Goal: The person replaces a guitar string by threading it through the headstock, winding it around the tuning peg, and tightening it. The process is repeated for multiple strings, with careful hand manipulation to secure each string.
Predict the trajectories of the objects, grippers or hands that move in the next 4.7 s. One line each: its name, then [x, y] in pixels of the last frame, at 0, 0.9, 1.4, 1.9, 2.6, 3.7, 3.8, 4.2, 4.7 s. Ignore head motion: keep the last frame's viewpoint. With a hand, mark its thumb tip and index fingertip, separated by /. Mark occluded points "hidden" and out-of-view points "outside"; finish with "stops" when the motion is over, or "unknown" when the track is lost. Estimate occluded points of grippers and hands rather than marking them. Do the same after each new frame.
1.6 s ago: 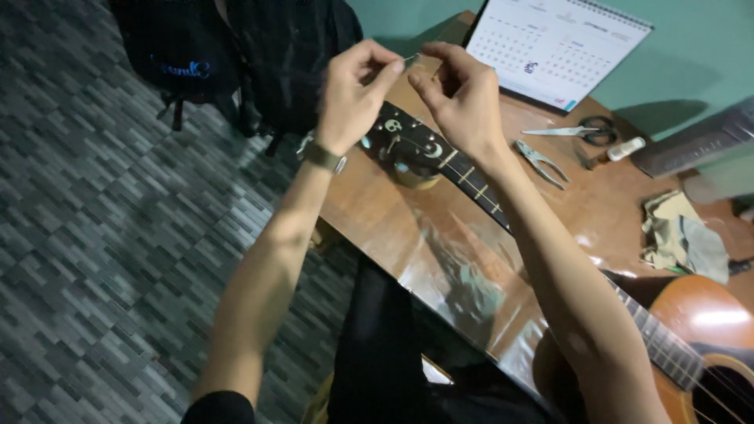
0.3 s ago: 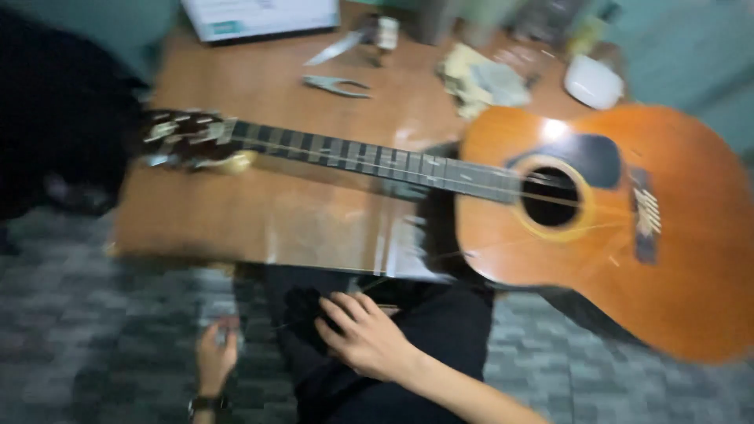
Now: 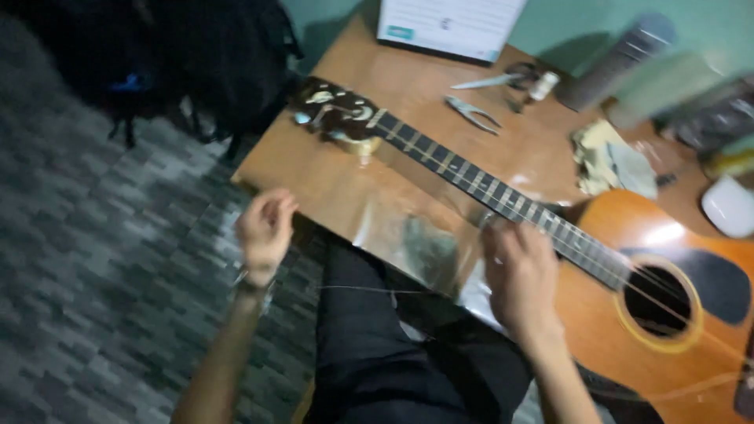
thin metal guitar string: [412, 147] [429, 134] [411, 113] [404, 101] [436, 136] [430, 130] [432, 131] [422, 122] [404, 114]
metal guitar tuning peg: [317, 125] [375, 133] [376, 126] [378, 130] [380, 133] stops
left hand: [292, 204]/[289, 196] [378, 137]/[374, 129] [376, 128]/[372, 122] [384, 131]/[381, 126] [384, 133]/[381, 127] [380, 137]/[379, 131] [381, 133]/[381, 131] [385, 133]/[381, 131] [388, 122]/[383, 131]
right hand: [489, 246]/[488, 237] [443, 140]/[445, 130] [416, 63]/[415, 57] [424, 124]/[422, 120] [444, 126]/[446, 121] [448, 152]/[453, 148] [452, 150]/[459, 144] [432, 135]/[439, 124] [418, 135]/[427, 114]

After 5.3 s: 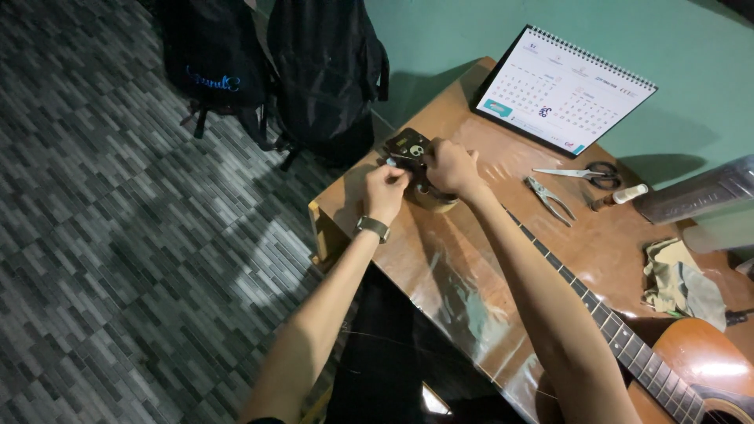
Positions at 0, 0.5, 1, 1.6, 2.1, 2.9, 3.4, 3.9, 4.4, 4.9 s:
thin metal guitar string: [415, 159] [418, 164] [419, 161] [419, 159] [417, 154] [457, 184] [457, 185] [458, 185] [457, 183] [448, 176]
right hand: [430, 158]/[430, 159] [427, 163]/[425, 163] [429, 161]/[427, 160] [427, 158]/[424, 160] [434, 163]/[430, 159] [485, 197]/[485, 190] [476, 210]/[480, 205] [486, 205]/[488, 200] [481, 204]/[484, 200] [472, 196]/[477, 191]

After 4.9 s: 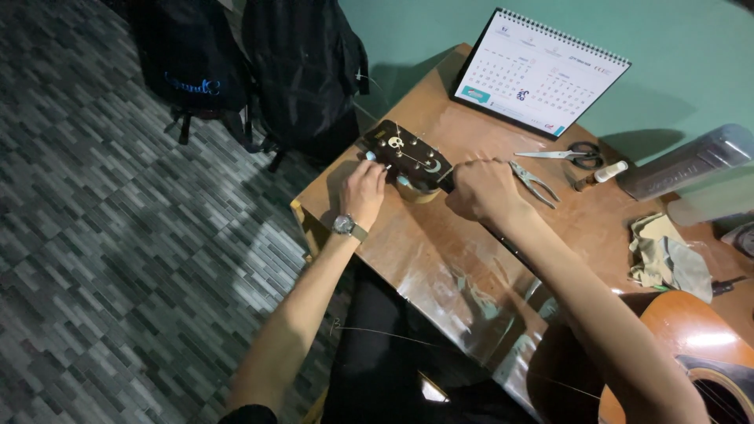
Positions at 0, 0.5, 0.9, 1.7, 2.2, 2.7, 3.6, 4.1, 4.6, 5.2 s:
thin metal guitar string: [434, 171] [422, 163] [416, 158] [418, 146] [416, 145] [416, 149] [418, 157] [410, 154] [412, 130] [408, 137]
left hand: [384, 171]/[385, 168] [389, 172]/[387, 169] [393, 174]/[385, 167] [405, 153]/[409, 143] [398, 141]/[416, 142] [400, 143]/[413, 152] [409, 144]/[415, 147] [402, 127]/[405, 129] [405, 130]/[410, 127] [408, 133]/[411, 130]
right hand: [459, 190]/[464, 184] [445, 169]/[443, 162] [431, 175]/[434, 153] [433, 157]/[432, 151] [432, 151]/[435, 149] [429, 149]/[434, 149] [427, 170]/[424, 167] [421, 173]/[422, 174] [413, 145]/[413, 145] [403, 154]/[401, 153]

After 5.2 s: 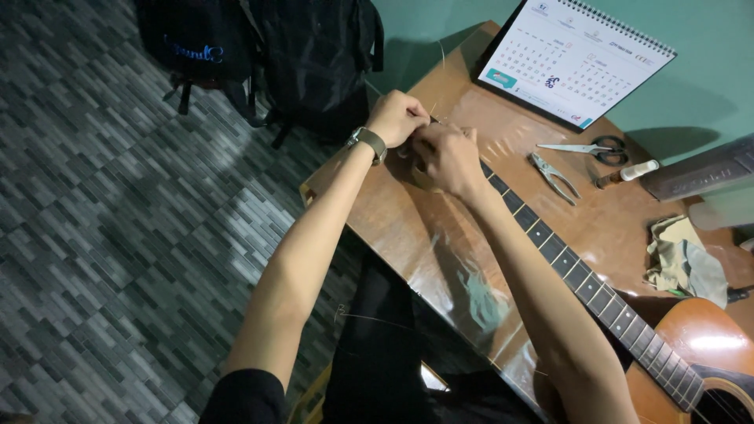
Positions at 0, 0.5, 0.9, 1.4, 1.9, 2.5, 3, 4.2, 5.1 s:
left hand: [426, 122]/[430, 118] [416, 117]/[416, 118] [416, 119]/[413, 119] [420, 136]/[424, 125] [424, 131]/[426, 128] [412, 127]/[419, 125] [409, 131]/[413, 127] [420, 134]/[416, 134] [429, 133]/[425, 117]
right hand: [421, 145]/[418, 144] [424, 138]/[421, 129] [439, 131]/[439, 130] [430, 124]/[429, 124] [447, 140]/[449, 145] [445, 143]/[448, 146] [421, 134]/[418, 125] [425, 116]/[422, 120] [437, 127]/[433, 125]

